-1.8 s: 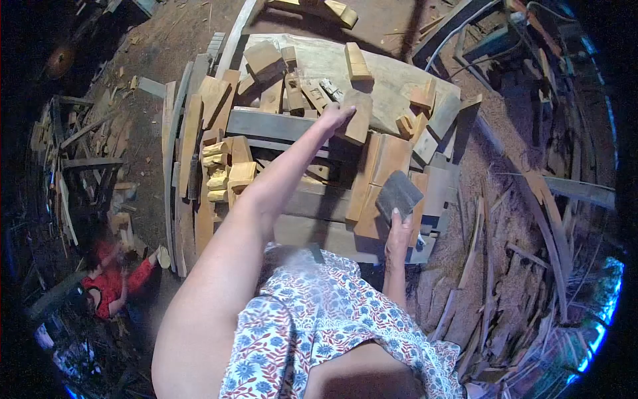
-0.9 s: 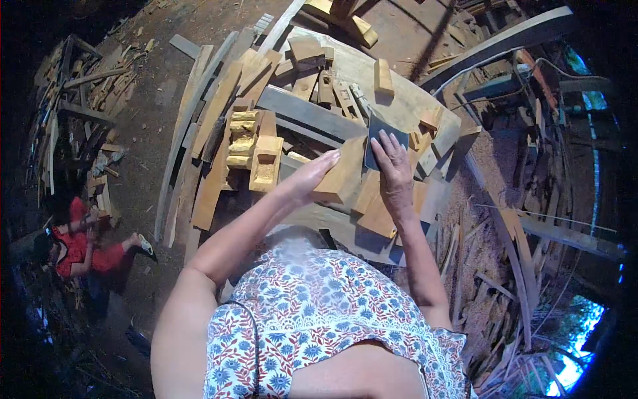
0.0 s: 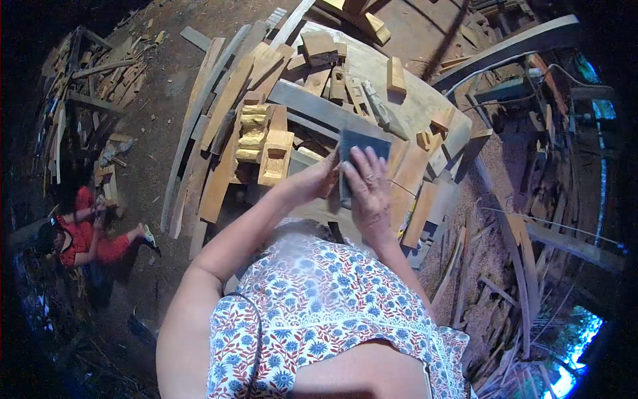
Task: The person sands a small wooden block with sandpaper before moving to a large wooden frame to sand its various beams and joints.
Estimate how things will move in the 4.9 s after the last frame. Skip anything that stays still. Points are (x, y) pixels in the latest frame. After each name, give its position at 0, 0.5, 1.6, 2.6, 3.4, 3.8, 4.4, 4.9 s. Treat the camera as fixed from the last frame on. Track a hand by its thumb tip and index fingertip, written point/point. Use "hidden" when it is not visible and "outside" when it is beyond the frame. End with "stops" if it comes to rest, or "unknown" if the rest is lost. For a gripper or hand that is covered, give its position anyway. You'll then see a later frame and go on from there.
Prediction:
dark blue-grey sandpaper sheet: (363, 165) (329, 168) (359, 168) (384, 191) (365, 201) (343, 209) (308, 253) (282, 257)
small reddish-brown wooden block: (335, 182) (338, 144) (326, 151) stops
left hand: (342, 150)/(359, 163) (314, 129)/(346, 143) (316, 134)/(330, 138) (331, 137)/(325, 124) (374, 165)/(362, 178) (331, 184)/(326, 190) (301, 225)/(296, 231) (274, 235)/(267, 239)
right hand: (356, 185)/(346, 161) (329, 198)/(316, 171) (356, 195)/(364, 172) (375, 206)/(377, 187) (381, 192)/(379, 186) (365, 197)/(363, 193) (326, 234)/(315, 235) (302, 243)/(305, 252)

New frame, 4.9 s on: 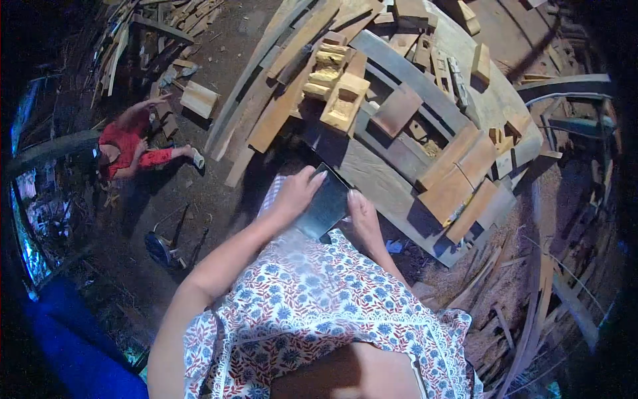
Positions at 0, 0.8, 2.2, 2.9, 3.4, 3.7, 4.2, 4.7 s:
dark blue-grey sandpaper sheet: (324, 202) (235, 122) (164, 63) outside hidden hidden hidden hidden
left hand: (323, 175)/(314, 179) (234, 103)/(236, 104) (167, 47)/(170, 50) outside unknown
right hand: (349, 194)/(349, 206) (210, 181)/(221, 176) (176, 46)/(177, 58) outside unknown

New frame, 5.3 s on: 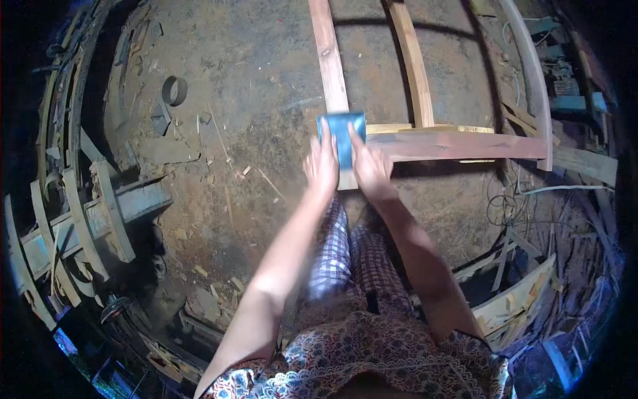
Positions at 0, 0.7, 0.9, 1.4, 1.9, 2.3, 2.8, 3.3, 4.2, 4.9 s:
dark blue-grey sandpaper sheet: (342, 139) (336, 100) (341, 134) (337, 124) (338, 119) (344, 170) (369, 162) (369, 155) (443, 145) (454, 147)
left hand: (334, 141)/(324, 119) (328, 103)/(317, 83) (334, 140)/(323, 116) (329, 128)/(318, 105) (327, 124)/(318, 101) (336, 172)/(328, 154) (360, 178)/(354, 152) (373, 180)/(367, 146) (441, 173)/(450, 145) (457, 175)/(459, 148)
right hand: (357, 148)/(353, 127) (353, 104)/(350, 89) (359, 138)/(350, 119) (354, 132)/(347, 112) (353, 126)/(347, 106) (356, 181)/(358, 154) (366, 185)/(389, 165) (382, 153)/(389, 147) (458, 155)/(461, 158) (466, 157)/(470, 156)

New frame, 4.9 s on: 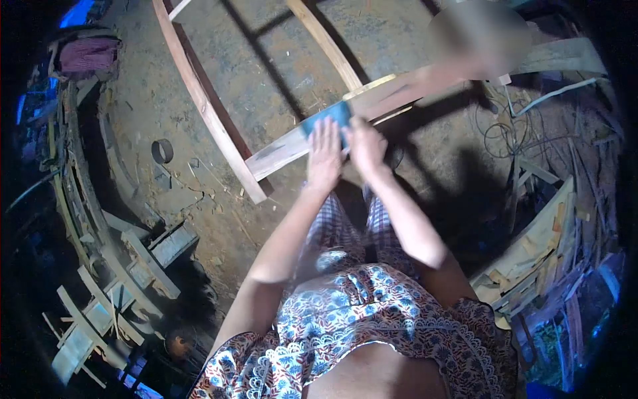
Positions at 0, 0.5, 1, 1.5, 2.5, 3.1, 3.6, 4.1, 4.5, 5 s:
dark blue-grey sandpaper sheet: (328, 127) (383, 98) (435, 75) (470, 65) (400, 143) (249, 180) (242, 174) (230, 151) (227, 148) (217, 135)
left hand: (346, 150)/(334, 124) (404, 125)/(390, 96) (455, 107)/(441, 74) (488, 93)/(476, 62) (403, 138)/(381, 111) (231, 182)/(233, 186) (226, 169)/(230, 173) (215, 147)/(213, 153) (208, 134)/(211, 138) (203, 118)/(205, 123)
right hand: (346, 129)/(354, 125) (403, 99)/(411, 101) (452, 75)/(458, 76) (483, 66)/(486, 70) (426, 143)/(437, 139) (246, 167)/(251, 152) (240, 159)/(249, 144) (226, 135)/(230, 126) (220, 132)/(231, 127) (211, 113)/(221, 109)

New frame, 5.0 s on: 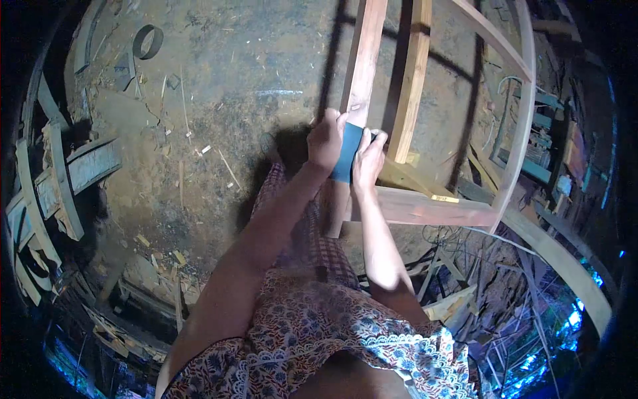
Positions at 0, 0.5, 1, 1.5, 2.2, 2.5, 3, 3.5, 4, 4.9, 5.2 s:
dark blue-grey sandpaper sheet: (348, 152) (349, 137) (352, 131) (360, 80) (366, 76) (367, 71) (367, 49) (368, 51) (376, 24) outside outside
left hand: (344, 115)/(336, 117) (345, 99)/(337, 101) (349, 91)/(342, 94) (356, 61)/(341, 66) (358, 63)/(342, 52) (357, 66)/(343, 46) (359, 34)/(348, 24) (359, 33)/(346, 20) (369, 1)/(357, 2) outside outside
right hand: (368, 128)/(375, 131) (370, 112)/(374, 120) (375, 103)/(374, 116) (382, 56)/(390, 66) (371, 78)/(404, 65) (366, 75)/(380, 58) (370, 49)/(379, 33) (385, 44)/(392, 53) (393, 16)/(396, 29) outside outside

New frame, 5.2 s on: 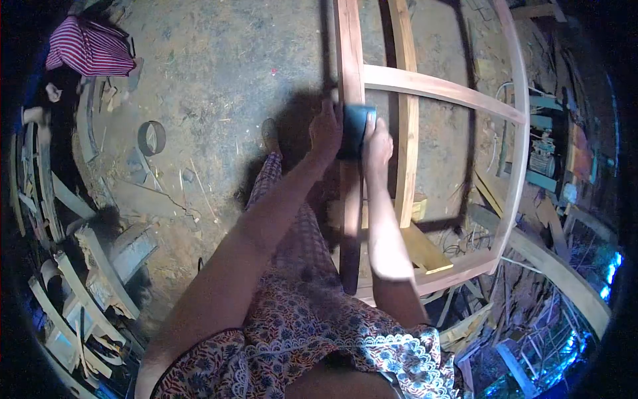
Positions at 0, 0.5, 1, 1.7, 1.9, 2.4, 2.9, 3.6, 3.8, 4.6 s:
dark blue-grey sandpaper sheet: (356, 131) (354, 119) (345, 80) (349, 40) (347, 39) outside (349, 8) outside outside outside
left hand: (341, 104)/(332, 106) (340, 91)/(331, 91) (340, 75)/(334, 79) (336, 21)/(332, 28) (333, 20)/(329, 28) (290, 63)/(290, 55) (200, 180)/(196, 157) (220, 132)/(219, 120) (209, 125)/(208, 105) (221, 51)/(219, 56)
right hand: (371, 117)/(373, 128) (369, 102)/(373, 114) (334, 81)/(356, 58) (347, 64)/(341, 39) (354, 61)/(343, 40) (349, 9)/outside (355, 26)/(344, 9) (351, 5)/outside outside outside

